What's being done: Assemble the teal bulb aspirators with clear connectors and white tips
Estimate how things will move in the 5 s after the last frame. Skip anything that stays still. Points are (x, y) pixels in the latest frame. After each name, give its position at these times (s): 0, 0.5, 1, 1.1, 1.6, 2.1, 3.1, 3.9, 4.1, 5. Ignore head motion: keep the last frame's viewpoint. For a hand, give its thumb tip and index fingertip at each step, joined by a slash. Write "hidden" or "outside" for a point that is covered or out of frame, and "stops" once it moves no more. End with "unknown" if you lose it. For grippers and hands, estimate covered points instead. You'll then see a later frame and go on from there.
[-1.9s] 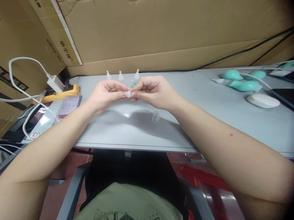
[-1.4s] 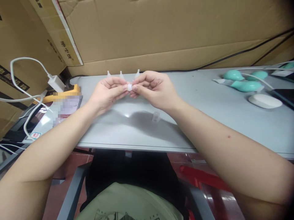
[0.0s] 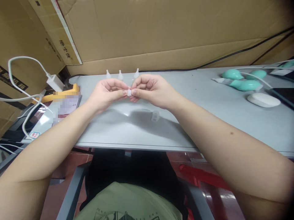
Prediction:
white nozzle tip: (130, 93) (128, 100) (127, 105) (127, 105) stops
clear connector: (156, 116) (153, 116) (141, 98) (139, 95) (133, 97) (123, 91) (123, 90) (128, 90) (128, 90) (129, 92)
left hand: (132, 92)/(126, 89) (128, 107)/(130, 107) (129, 109)/(131, 105) (129, 109)/(131, 105) (136, 100)/(135, 96) (131, 94)/(127, 91) (127, 90)/(132, 80) (132, 95)/(132, 86) (132, 95)/(133, 86) (132, 98)/(135, 90)
right hand: (125, 94)/(133, 91) (157, 117)/(145, 115) (139, 105)/(140, 100) (138, 101)/(139, 94) (130, 96)/(137, 92) (161, 104)/(163, 104) (131, 107)/(134, 106) (128, 94)/(132, 94) (128, 93)/(132, 95) (129, 97)/(135, 98)

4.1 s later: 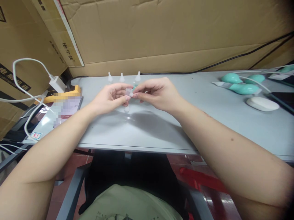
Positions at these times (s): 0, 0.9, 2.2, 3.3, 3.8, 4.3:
clear connector: (130, 93) (131, 94) (132, 97) (144, 99) (132, 93) (133, 102)
teal bulb: (152, 95) (152, 95) (152, 95) (152, 94) (127, 97) (115, 86)
left hand: (133, 97)/(134, 88) (133, 101)/(136, 93) (135, 98)/(132, 101) (126, 99)/(127, 95) (135, 103)/(136, 96) (117, 86)/(119, 86)
right hand: (129, 95)/(134, 97) (130, 99)/(136, 100) (130, 98)/(127, 98) (144, 101)/(145, 98) (132, 99)/(130, 92) (134, 105)/(134, 101)

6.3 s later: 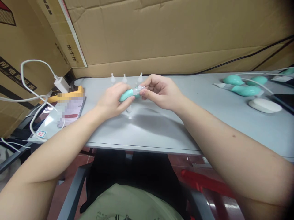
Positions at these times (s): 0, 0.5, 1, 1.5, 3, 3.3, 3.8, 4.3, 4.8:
white nozzle tip: (129, 109) (129, 109) (129, 109) (129, 109) (129, 109) (131, 109) (137, 107) (138, 93) (137, 93)
clear connector: (138, 90) (138, 91) (136, 96) (137, 93) (133, 94) (126, 87) (126, 91) (129, 93) (131, 94)
teal bulb: (127, 95) (127, 95) (126, 99) (125, 96) (123, 98) (116, 92) (117, 95) (119, 96) (120, 96)
left hand: (132, 96)/(130, 94) (131, 97)/(130, 94) (130, 102)/(131, 97) (131, 99)/(130, 95) (133, 100)/(129, 95) (126, 92)/(125, 89) (127, 96)/(125, 94) (129, 97)/(126, 97) (130, 98)/(128, 97)
right hand: (138, 92)/(142, 91) (137, 94)/(142, 93) (136, 99)/(139, 96) (135, 95)/(140, 92) (130, 99)/(135, 96) (130, 111)/(126, 103) (136, 110)/(135, 109) (135, 96)/(134, 91) (133, 96)/(133, 90)

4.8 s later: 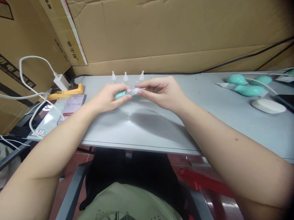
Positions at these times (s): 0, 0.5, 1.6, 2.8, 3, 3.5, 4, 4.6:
white nozzle tip: (138, 91) (138, 92) (137, 93) (136, 96) (136, 97) (136, 95) (136, 97) (136, 99)
clear connector: (131, 92) (131, 93) (131, 93) (130, 96) (130, 96) (130, 95) (130, 96) (132, 98)
teal bulb: (120, 95) (120, 95) (120, 95) (120, 97) (121, 97) (120, 97) (121, 98) (123, 101)
left hand: (131, 97)/(129, 96) (131, 97)/(129, 97) (133, 97)/(130, 98) (134, 99)/(130, 102) (133, 100)/(131, 101) (131, 98)/(129, 99) (132, 99)/(129, 103) (132, 102)/(126, 103)
right hand: (134, 94)/(134, 88) (134, 95)/(134, 93) (135, 97)/(133, 95) (137, 100)/(132, 98) (137, 99)/(132, 99) (135, 97)/(132, 97) (134, 99)/(133, 94) (134, 104)/(143, 105)

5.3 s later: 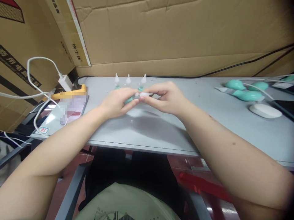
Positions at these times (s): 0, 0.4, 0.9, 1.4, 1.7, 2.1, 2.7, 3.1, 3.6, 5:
white nozzle tip: (145, 95) (172, 69) (158, 77) stops
clear connector: (137, 96) (163, 78) (155, 84) stops
teal bulb: (129, 100) (156, 88) (154, 91) stops
teal bulb: hidden (119, 93) (119, 93) (119, 93) (119, 93) (118, 92) (120, 89) (124, 89) (118, 88) (121, 95)
white nozzle tip: (117, 79) (117, 79) (117, 79) (117, 79) (117, 79) (117, 78) (134, 76) (145, 81) (135, 95) (130, 91)
clear connector: (117, 85) (117, 85) (117, 85) (117, 85) (117, 85) (117, 84) (126, 81) (133, 85) (125, 98) (124, 88)
left hand: (139, 102)/(138, 97) (124, 80)/(123, 72) (119, 76)/(115, 70) (115, 77)/(111, 69) (116, 83)/(111, 70) (119, 90)/(117, 80) (130, 88)/(129, 86) (137, 89)/(133, 89) (121, 90)/(121, 88) unknown
right hand: (137, 100)/(141, 102) (159, 70)/(167, 80) (171, 64)/(165, 74) (179, 61)/(165, 74) (176, 60)/(163, 76) (173, 57)/(166, 73) (118, 82)/(130, 82) (135, 74)/(139, 84) (121, 99)/(130, 94) (125, 93)/(129, 94)

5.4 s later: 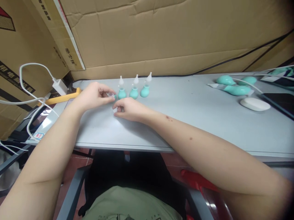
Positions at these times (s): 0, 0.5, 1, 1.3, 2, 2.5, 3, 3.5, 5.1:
clear connector: (111, 95) (110, 103) (112, 105) (112, 105) (112, 105) (112, 105) (112, 105) hidden hidden
teal bulb: (122, 94) (122, 94) (122, 94) (121, 94) (118, 86) (120, 87) hidden hidden (125, 94)
white nozzle tip: (121, 81) (121, 81) (129, 77) (135, 75) (148, 69) (138, 82) (129, 88) (128, 88) (124, 109)
clear connector: (121, 87) hidden hidden hidden (141, 71) (128, 91) (124, 95) (123, 90) (122, 103)
left hand: (114, 99)/(115, 97) (110, 107)/(112, 104) (115, 99)/(112, 92) (125, 98)/(128, 90) (122, 86)/(122, 84) (123, 89)/(124, 86) (122, 91)/(124, 89) (125, 94)/(129, 91) (124, 95)/(126, 89)
right hand: (117, 114)/(115, 112) (121, 85)/(119, 72) (123, 91)/(127, 89) (126, 91)/(129, 91) (148, 47)/(144, 70) (123, 81)/(131, 87) (121, 90)/(126, 88) (123, 90)/(127, 90) (134, 79)/(137, 77)

